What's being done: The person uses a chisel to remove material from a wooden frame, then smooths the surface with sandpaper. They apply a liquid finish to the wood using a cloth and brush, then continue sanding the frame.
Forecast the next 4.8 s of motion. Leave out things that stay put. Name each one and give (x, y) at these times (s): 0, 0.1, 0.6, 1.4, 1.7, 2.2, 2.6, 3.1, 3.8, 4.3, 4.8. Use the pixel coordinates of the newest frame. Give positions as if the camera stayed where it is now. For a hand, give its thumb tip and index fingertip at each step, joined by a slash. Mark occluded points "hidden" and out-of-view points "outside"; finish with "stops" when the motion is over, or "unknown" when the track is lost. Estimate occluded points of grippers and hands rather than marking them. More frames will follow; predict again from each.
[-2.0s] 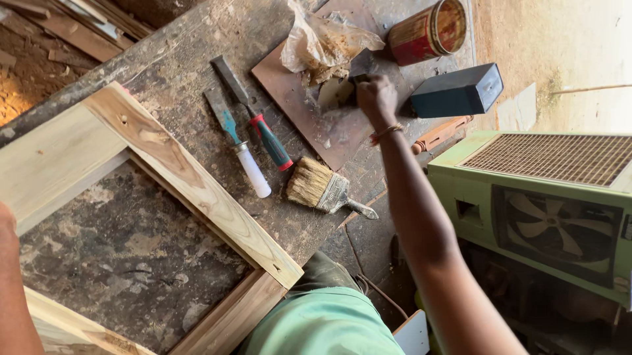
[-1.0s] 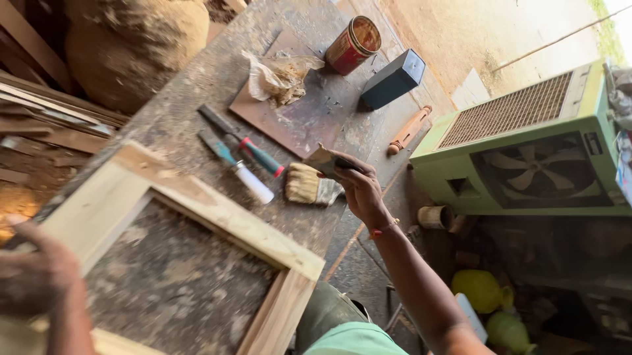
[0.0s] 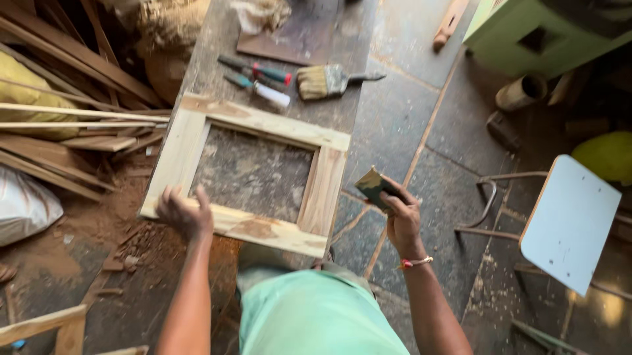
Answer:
flat metal putty scraper: (374, 186) (371, 187) (334, 151) (335, 165) (338, 165) (346, 173) (346, 151) (341, 180) (356, 157) (335, 194) (345, 179)
left hand: (199, 189)/(179, 188) (198, 169)/(178, 170) (177, 119)/(149, 130) (178, 131)/(166, 141) (179, 132)/(168, 142) (178, 135)/(169, 143) (177, 131)/(169, 141) (178, 133)/(169, 142) stops
right hand: (386, 196)/(381, 179) (379, 193)/(376, 178) (335, 162)/(333, 147) (340, 164)/(333, 159) (337, 163)/(333, 160) (352, 173)/(344, 168) (346, 156)/(341, 147) (347, 176)/(340, 167) (361, 160)/(357, 147) (347, 206)/(336, 189) (353, 181)/(342, 175)

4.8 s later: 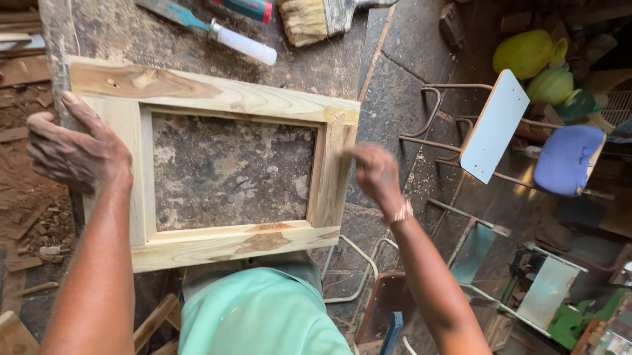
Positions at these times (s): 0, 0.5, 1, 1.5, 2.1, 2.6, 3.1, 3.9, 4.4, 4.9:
flat metal putty scraper: (352, 152) (351, 123) (344, 148) (346, 122) (347, 135) (357, 126) (365, 112) outside outside outside
left hand: (71, 107)/(58, 120) (72, 110)/(61, 123) (69, 108)/(57, 120) (73, 106)/(63, 122) (73, 103)/(60, 118) (78, 100)/(62, 114) (79, 98)/(48, 114) (81, 92)/(71, 120) (79, 91)/(68, 117) (75, 91)/(62, 118)
right hand: (362, 154)/(347, 146) (351, 134)/(344, 125) (351, 139)/(343, 134) (339, 131)/(336, 123) (349, 144)/(337, 134) (367, 127)/(350, 119) (367, 112)/(354, 101) outside outside outside

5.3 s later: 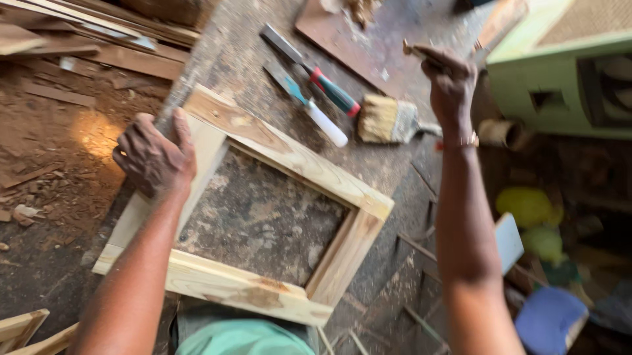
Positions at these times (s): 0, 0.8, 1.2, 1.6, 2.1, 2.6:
flat metal putty scraper: (420, 52) (391, 225) (378, 215) (378, 233) (402, 234) (375, 242)
left hand: (178, 112)/(155, 124) (172, 116)/(152, 120) (174, 116)/(153, 120) (171, 118)/(150, 122) (145, 113)/(128, 122) (117, 101)/(99, 101)
right hand: (427, 62)/(419, 46) (390, 233)/(383, 223) (387, 219)/(374, 211) (389, 241)/(370, 231) (404, 240)/(404, 225) (379, 248)/(376, 234)

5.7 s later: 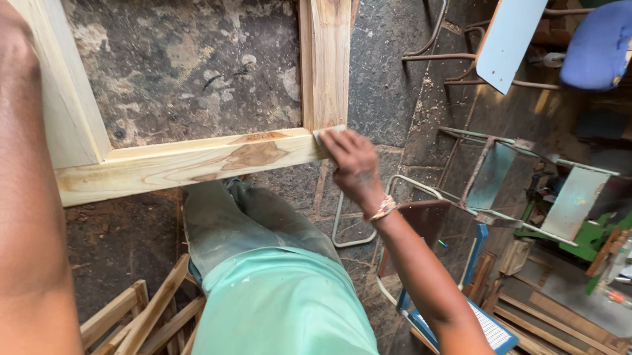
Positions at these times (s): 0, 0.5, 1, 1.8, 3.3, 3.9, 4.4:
flat metal putty scraper: (329, 140) (340, 167) (345, 165) (402, 166) outside outside outside
right hand: (336, 159)/(323, 145) (348, 159)/(333, 147) (356, 174)/(339, 152) (401, 173)/(403, 154) outside outside outside

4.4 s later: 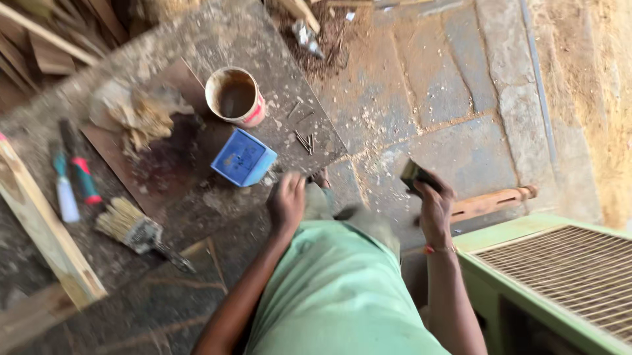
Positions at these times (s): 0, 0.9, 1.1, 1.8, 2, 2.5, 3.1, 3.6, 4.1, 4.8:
flat metal putty scraper: (417, 177) (433, 93) (430, 93) (425, 93) (426, 95) (422, 99) (418, 102) (418, 100) (414, 94) (408, 107)
bunch of small nails: (305, 142) (305, 142) (303, 143) (298, 138) (298, 138) (297, 137) (302, 136) (298, 134) (290, 142) (296, 155)
left hand: (301, 173)/(291, 166) (289, 134)/(285, 139) (298, 144)/(285, 147) (299, 146)/(289, 147) (297, 146)/(287, 146) (297, 144)/(286, 146) (302, 143)/(290, 142) (303, 134)/(290, 139) (289, 136)/(276, 142) (295, 154)/(293, 146)
right hand: (419, 182)/(416, 168) (438, 96)/(429, 86) (435, 94)/(425, 85) (430, 94)/(420, 85) (431, 96)/(421, 87) (427, 99)/(417, 90) (423, 102)/(413, 93) (424, 101)/(413, 92) (419, 95)/(409, 87) (415, 106)/(403, 100)

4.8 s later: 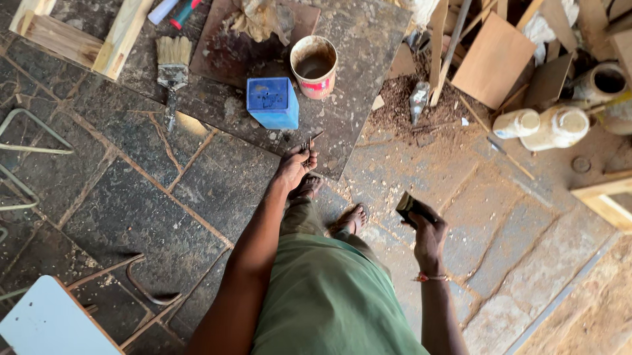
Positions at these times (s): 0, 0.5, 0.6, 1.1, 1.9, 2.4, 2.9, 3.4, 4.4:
flat metal putty scraper: (411, 208) (405, 223) (402, 232) (377, 311) (366, 338) (378, 354) (375, 331) (302, 226) outside
bunch of small nails: (309, 146) (322, 150) (322, 152) (333, 199) (354, 285) (368, 297) (328, 252) (193, 201) hidden
left hand: (311, 148)/(317, 142) (320, 152)/(331, 136) (321, 150)/(331, 140) (313, 140)/(312, 138) (365, 286)/(363, 296) (371, 301)/(372, 307) (341, 256)/(353, 259) (199, 182)/(208, 189) outside
right hand: (415, 213)/(414, 200) (407, 230)/(410, 218) (403, 238)/(408, 226) (372, 315)/(384, 308) (360, 349)/(370, 344) outside (364, 329)/(368, 326) (299, 234)/(302, 225) outside

